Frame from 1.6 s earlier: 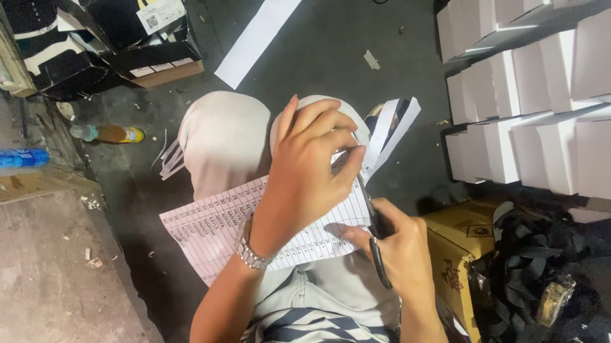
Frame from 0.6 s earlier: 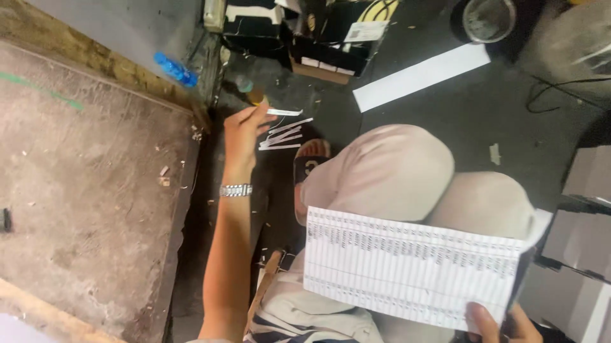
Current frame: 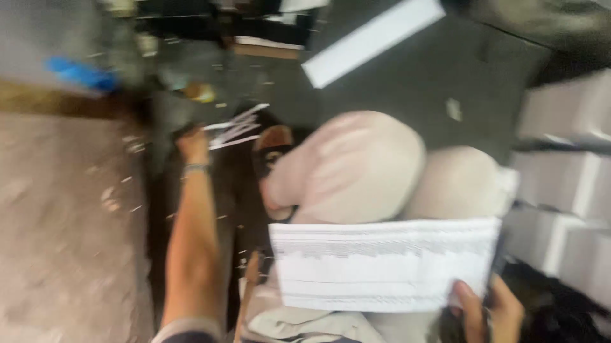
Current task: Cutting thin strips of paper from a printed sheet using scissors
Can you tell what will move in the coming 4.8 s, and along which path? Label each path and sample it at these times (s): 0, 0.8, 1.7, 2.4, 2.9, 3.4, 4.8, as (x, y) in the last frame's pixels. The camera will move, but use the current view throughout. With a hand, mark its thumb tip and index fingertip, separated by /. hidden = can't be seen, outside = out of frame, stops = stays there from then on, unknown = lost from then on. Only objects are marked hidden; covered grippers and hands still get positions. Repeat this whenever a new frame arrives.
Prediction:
printed paper sheet with name list: (384, 265) (370, 261) stops
black scissors: (492, 291) (500, 311) outside (460, 342) (457, 339) (465, 335) (467, 330)
left hand: (202, 128)/(203, 123) (444, 324)/(458, 288) (429, 315)/(443, 283) (431, 315)/(443, 281) (433, 316)/(444, 280) (432, 316)/(444, 279) (435, 317)/(448, 281)
right hand: (462, 286)/(461, 296) (488, 333)/(466, 297) outside/(437, 325) outside/(436, 325) outside/(437, 335) outside/(441, 323) outside/(445, 326)

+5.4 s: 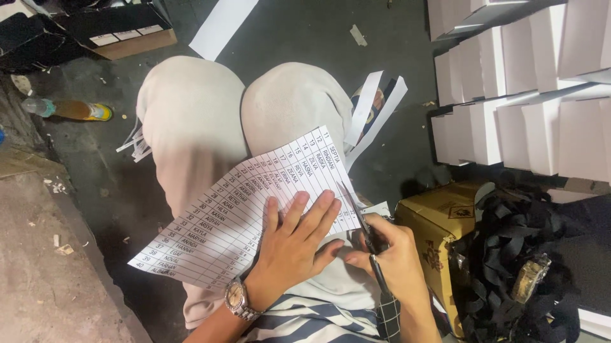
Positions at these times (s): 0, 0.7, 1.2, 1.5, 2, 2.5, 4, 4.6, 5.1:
black scissors: (366, 236) (364, 230) (365, 227) (363, 224) (362, 221) (361, 216) (356, 208) stops
right hand: (341, 254)/(357, 243) (338, 252)/(352, 236) (336, 247)/(352, 230) (332, 248)/(353, 221) (332, 241)/(346, 214) (329, 235)/(341, 206) (324, 228)/(336, 199) (325, 227)/(336, 202) (322, 225)/(337, 205)

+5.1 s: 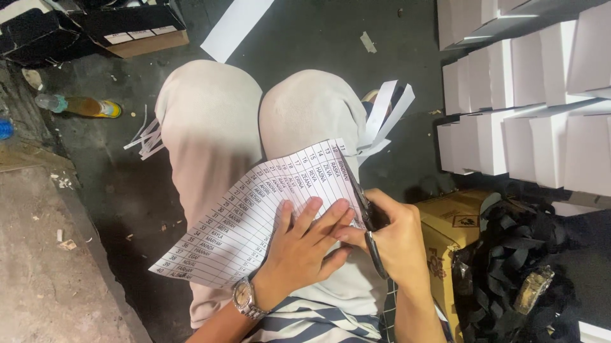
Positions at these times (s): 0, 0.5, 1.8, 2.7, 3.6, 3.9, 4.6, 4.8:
printed paper sheet with name list: (269, 218) (269, 218) (258, 211) (282, 208) (282, 218) (261, 201) (261, 189) (264, 187)
black scissors: (366, 212) (366, 210) (366, 204) (385, 203) (402, 211) (390, 200) (411, 249) (389, 271)
thin cut paper strip: hidden (360, 163) (357, 152) (282, 78) hidden hidden hidden hidden
left hand: (352, 248)/(352, 212) (353, 248)/(353, 213) (330, 166)/(328, 143) (204, 59)/(209, 76) (82, 171)/(71, 163) (334, 282)/(347, 265) (360, 225)/(363, 226) (361, 227)/(368, 247)
right hand: (333, 230)/(348, 211) (333, 228)/(348, 209) (334, 223)/(353, 205) (361, 215)/(364, 199) (373, 218)/(385, 204) (359, 203)/(367, 203) (389, 261)/(384, 254) (377, 299)/(377, 287)

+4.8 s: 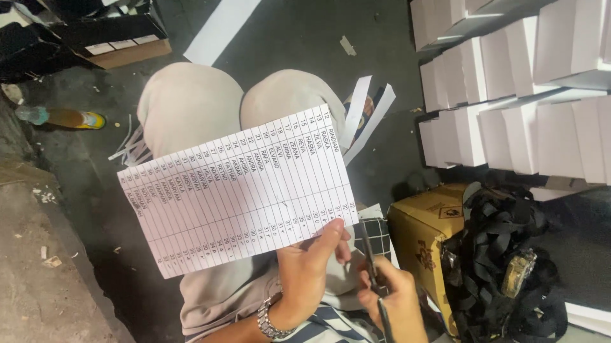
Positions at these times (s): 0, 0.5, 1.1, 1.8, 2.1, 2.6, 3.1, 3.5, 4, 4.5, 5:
black scissors: (371, 267) (366, 263) (361, 263) (362, 262) (363, 261) (359, 258) (359, 255) (359, 251) (357, 246) (357, 244) (355, 242)
left hand: (339, 224)/(348, 243) (336, 221)/(342, 247) (337, 223)/(340, 250) (339, 222)/(345, 229) (339, 222)/(345, 230) (337, 224)/(343, 232) (338, 224)/(343, 234) (339, 225)/(343, 231) (340, 228)/(341, 240) (339, 229)/(341, 253) (336, 229)/(336, 242)
right hand: (360, 293)/(362, 284) (353, 284)/(358, 276) (349, 283)/(360, 279) (347, 279)/(353, 273) (346, 280)/(353, 269) (343, 279)/(354, 274) (343, 274)/(355, 270) (341, 272)/(354, 270) (339, 266)/(343, 252) stops

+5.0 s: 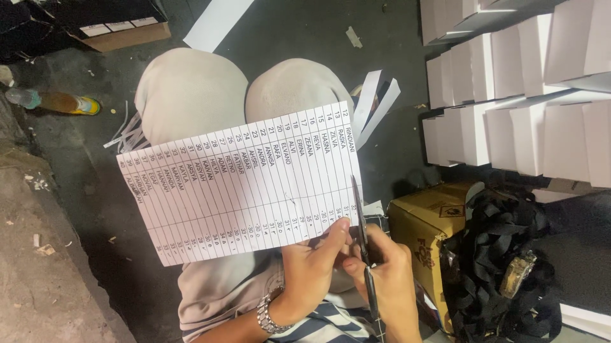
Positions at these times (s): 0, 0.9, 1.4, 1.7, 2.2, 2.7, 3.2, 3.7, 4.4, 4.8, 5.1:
black scissors: (363, 238) (360, 234) (360, 229) (361, 227) (361, 224) (362, 224) (363, 222) (363, 219) (358, 212) (360, 204) (360, 201)
left hand: (344, 225)/(344, 238) (340, 225)/(334, 250) (342, 225)/(339, 237) (343, 225)/(337, 241) (343, 225)/(335, 249) (344, 223)/(337, 246) (343, 233)/(345, 244) (344, 279)/(338, 308) (329, 156)/(325, 107) stops
right hand: (346, 261)/(348, 248) (339, 245)/(349, 248) (339, 239)/(357, 250) (337, 239)/(354, 249) (339, 236)/(360, 249) (349, 244)/(347, 235) (343, 229)/(343, 224) (341, 226)/(343, 215) (332, 217)/(344, 198) (334, 211)/(346, 188) (333, 208)/(345, 186)

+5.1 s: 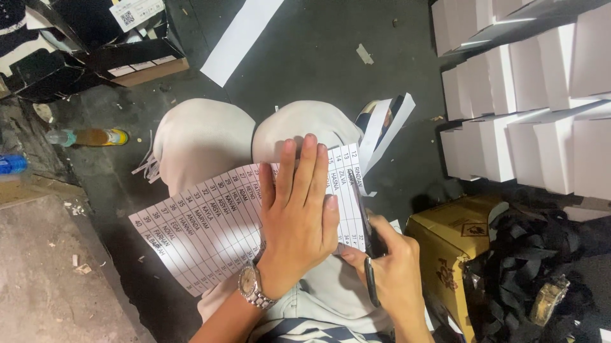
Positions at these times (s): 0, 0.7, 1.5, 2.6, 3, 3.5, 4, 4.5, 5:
black scissors: (368, 238) (368, 235) (366, 230) (366, 219) (366, 213) (364, 211) (362, 216) (373, 226) (369, 227)
thin cut paper strip: hidden hidden hidden (373, 181) (373, 181) (373, 181) (378, 182) (384, 195) (118, 91)
left hand: (334, 195)/(323, 148) (333, 196)/(321, 148) (332, 196)/(321, 147) (331, 197)/(322, 148) (331, 196)/(322, 148) (333, 192)/(311, 136) (362, 156)/(353, 164) (348, 156)/(359, 155) (71, 111)/(53, 98)
right hand: (339, 248)/(352, 220) (336, 246)/(350, 229) (336, 240)/(350, 232) (334, 232)/(348, 218) (333, 227)/(352, 213) (337, 223)/(352, 213) (332, 225)/(349, 213) (351, 239)/(370, 235) (351, 236)/(369, 241)

